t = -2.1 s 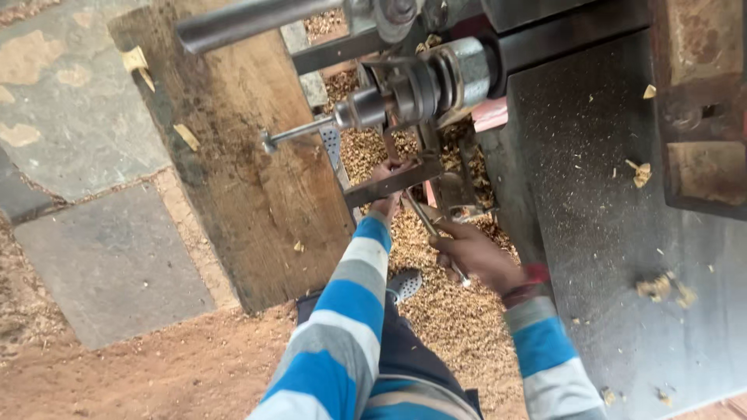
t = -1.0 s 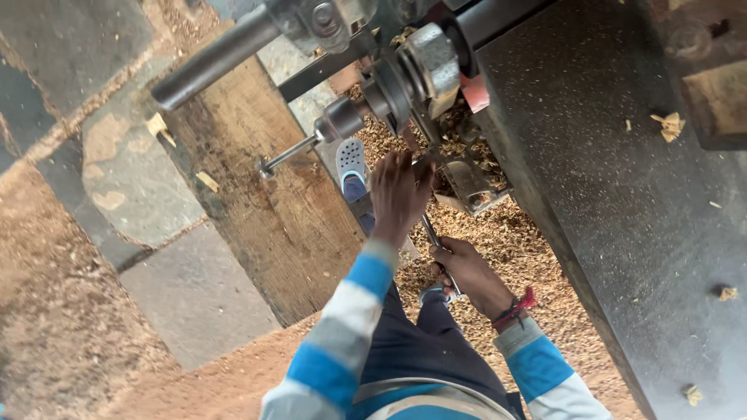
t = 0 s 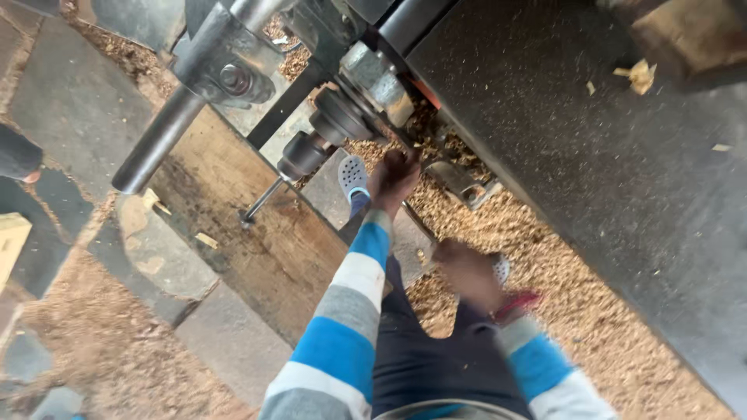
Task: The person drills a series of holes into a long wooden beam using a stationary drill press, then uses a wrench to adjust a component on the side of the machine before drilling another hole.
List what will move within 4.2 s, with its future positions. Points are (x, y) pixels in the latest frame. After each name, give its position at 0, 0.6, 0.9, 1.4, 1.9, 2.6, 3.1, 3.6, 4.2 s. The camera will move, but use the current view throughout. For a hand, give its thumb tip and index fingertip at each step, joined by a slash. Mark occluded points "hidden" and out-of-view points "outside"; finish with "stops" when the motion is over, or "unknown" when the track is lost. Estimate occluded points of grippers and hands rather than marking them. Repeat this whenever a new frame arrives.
chrome socket wrench: (427, 232) (402, 223) (399, 222) (432, 243) (426, 237) (428, 230) (425, 221) (423, 217) (424, 231)
left hand: (404, 167)/(406, 161) (369, 161)/(368, 167) (368, 157)/(366, 158) (399, 148)/(399, 174) (396, 151)/(404, 154) (393, 152)/(401, 163) (393, 152)/(403, 161) (396, 151)/(404, 159) (390, 152)/(400, 155)
right hand: (434, 253)/(436, 262) (410, 232)/(402, 224) (408, 243)/(404, 231) (444, 259)/(447, 268) (436, 251)/(438, 258) (440, 242)/(437, 254) (435, 237)/(432, 254) (432, 233)/(430, 252) (437, 245)/(431, 254)

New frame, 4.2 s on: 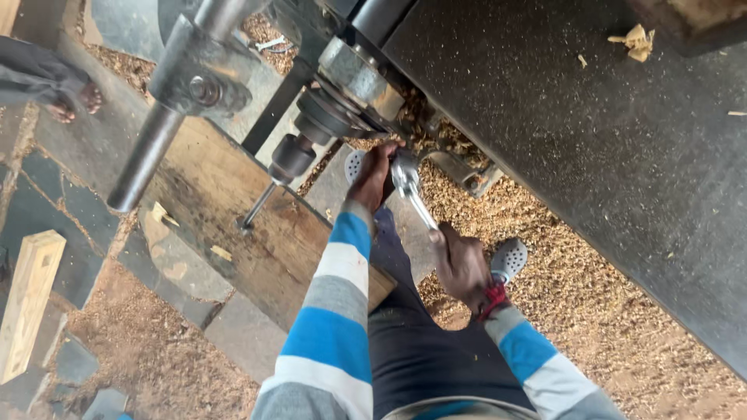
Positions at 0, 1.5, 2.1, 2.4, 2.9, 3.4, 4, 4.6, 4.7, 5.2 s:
chrome socket wrench: (426, 217) (429, 198) (445, 227) (430, 211) (436, 205) (434, 204) (435, 196) (439, 192) (434, 195) (439, 199)
left hand: (390, 138)/(401, 141) (396, 140)/(406, 146) (398, 176)/(386, 166) (414, 177)/(403, 179) (410, 179)/(406, 160) (394, 167)/(407, 153) (397, 178)/(401, 171) (412, 148)/(398, 137) (414, 151)/(399, 138) (406, 153)/(395, 141)
right hand: (437, 229)/(433, 239) (436, 217)/(436, 235) (449, 233)/(464, 240) (437, 225)/(432, 218) (443, 214)/(443, 214) (441, 218)/(448, 222) (450, 207)/(452, 210) (454, 213)/(459, 216) (447, 219)/(451, 219) (456, 225)/(455, 227)

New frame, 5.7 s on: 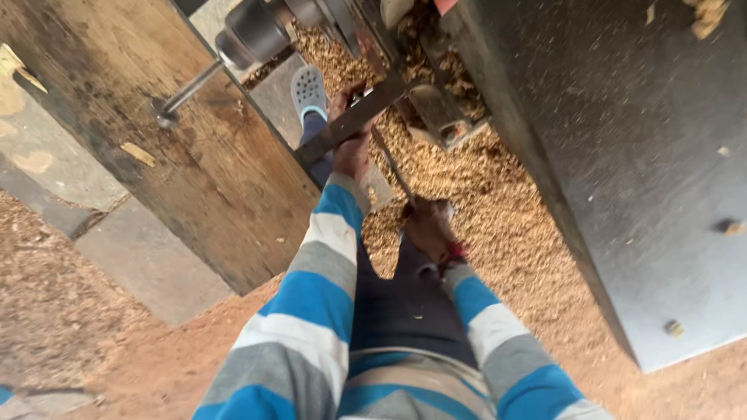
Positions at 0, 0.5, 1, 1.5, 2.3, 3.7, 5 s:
chrome socket wrench: (393, 168) (396, 160) (403, 167) (404, 164) (390, 157) (375, 133) (408, 160)
left hand: (368, 108)/(357, 90) (372, 107)/(366, 91) (384, 85)/(388, 74) (359, 99)/(371, 92) (382, 80)/(380, 64) (383, 121)/(382, 117) (389, 130)/(409, 138)
right hand: (406, 209)/(407, 209) (409, 195)/(417, 192) (415, 194)/(416, 189) (424, 186)/(422, 190) (400, 206)/(402, 209) (402, 201)/(404, 199) (440, 167)/(434, 172)

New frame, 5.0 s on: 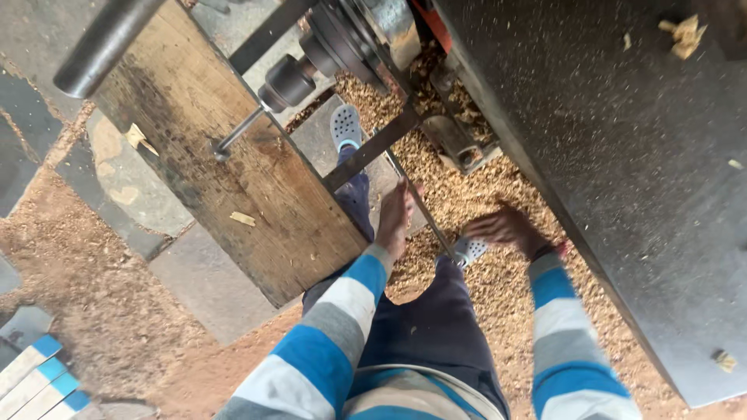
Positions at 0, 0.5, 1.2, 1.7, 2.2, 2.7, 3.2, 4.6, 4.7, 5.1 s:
chrome socket wrench: (418, 203) (420, 212) (409, 236) (678, 269) (536, 350) (536, 350) hidden hidden hidden hidden
long wooden beam: hidden hidden hidden hidden outside (32, 160) outside outside (4, 41) (22, 44)
left hand: (399, 180)/(418, 185) (396, 170)/(409, 175) (411, 230)/(423, 244) (388, 298)/(395, 270) (50, 212)/(52, 202) (97, 199)/(61, 168) (153, 262)/(149, 222) outside outside outside
right hand: (446, 208)/(444, 212) (416, 211)/(407, 228) (435, 279)/(432, 263) (663, 302)/(676, 290) (340, 293)/(344, 286) (258, 293)/(263, 286) (214, 259)/(227, 249) (188, 220)/(210, 217) stops

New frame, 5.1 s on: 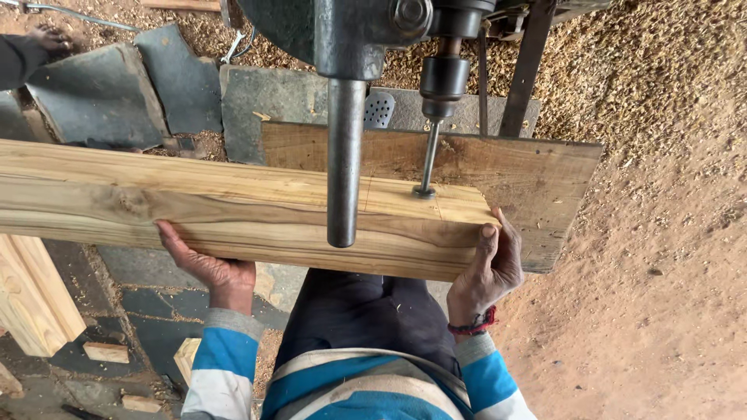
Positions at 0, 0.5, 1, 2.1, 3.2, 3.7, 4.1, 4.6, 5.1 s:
long wooden beam: (228, 210) (199, 199) (207, 193) (243, 168) (229, 162) (218, 161) (222, 161) (218, 159) (214, 156)
left hand: (157, 228)/(170, 199) (211, 232)/(218, 213) (284, 199)/(271, 186) (311, 203)/(272, 197) (336, 184)/(272, 181) (326, 165)/(271, 173) (326, 166)/(271, 173) (321, 163)/(269, 170) (322, 160)/(272, 166)
right hand: (492, 227)/(497, 212) (475, 256)/(491, 227) (465, 252)/(474, 217) (473, 233)/(489, 216) (485, 217)/(505, 162) (476, 221)/(497, 159) (473, 218)/(497, 157) (473, 214)/(499, 149) (469, 212)/(492, 160)

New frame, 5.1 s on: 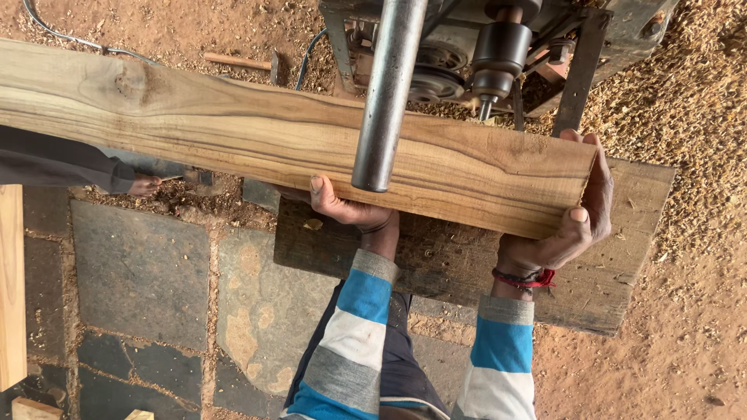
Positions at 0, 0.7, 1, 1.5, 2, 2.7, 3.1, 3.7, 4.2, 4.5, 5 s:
long wooden beam: (286, 138) (288, 131) (293, 134) (286, 124) (262, 119) (226, 140) (219, 140) (217, 152) (257, 179) (273, 174) (294, 178)
left hand: (380, 174)/(327, 178) (371, 168)/(326, 176) (375, 167)/(323, 174) (354, 168)/(326, 168) (356, 160)/(303, 168) (273, 150)/(246, 136) (276, 162)/(239, 147) (276, 171)/(255, 146) (240, 192)/(248, 163) (204, 180)/(222, 155) (232, 196)/(247, 182)
right hand: (578, 208)/(596, 153) (560, 191)/(580, 159) (584, 201)/(590, 148) (586, 192)/(594, 128) (580, 185)/(594, 132) (570, 138)/(592, 123) (566, 141)/(591, 127) (569, 179)/(587, 161) (578, 232)/(561, 222) (581, 236)/(571, 230) (607, 233)/(589, 229)

